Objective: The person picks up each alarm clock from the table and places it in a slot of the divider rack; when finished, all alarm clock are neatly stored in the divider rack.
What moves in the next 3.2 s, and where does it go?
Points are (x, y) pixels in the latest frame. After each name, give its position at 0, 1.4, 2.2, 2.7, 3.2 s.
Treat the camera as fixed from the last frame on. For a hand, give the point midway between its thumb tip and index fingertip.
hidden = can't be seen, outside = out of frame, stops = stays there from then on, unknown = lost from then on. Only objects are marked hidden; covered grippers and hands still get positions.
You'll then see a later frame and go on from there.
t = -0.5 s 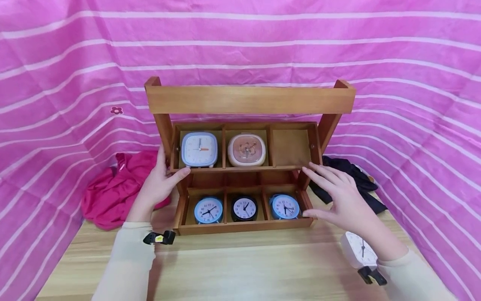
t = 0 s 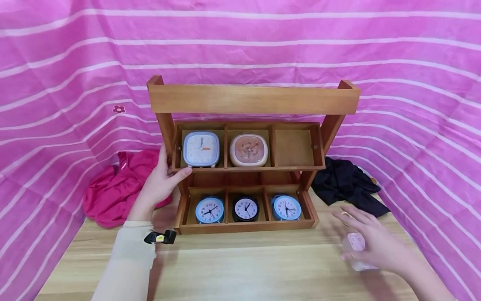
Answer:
white square alarm clock: (360, 251) (350, 223) (311, 155) (297, 150) (294, 151)
right hand: (336, 237) (341, 225) (300, 156) (286, 151) (283, 150)

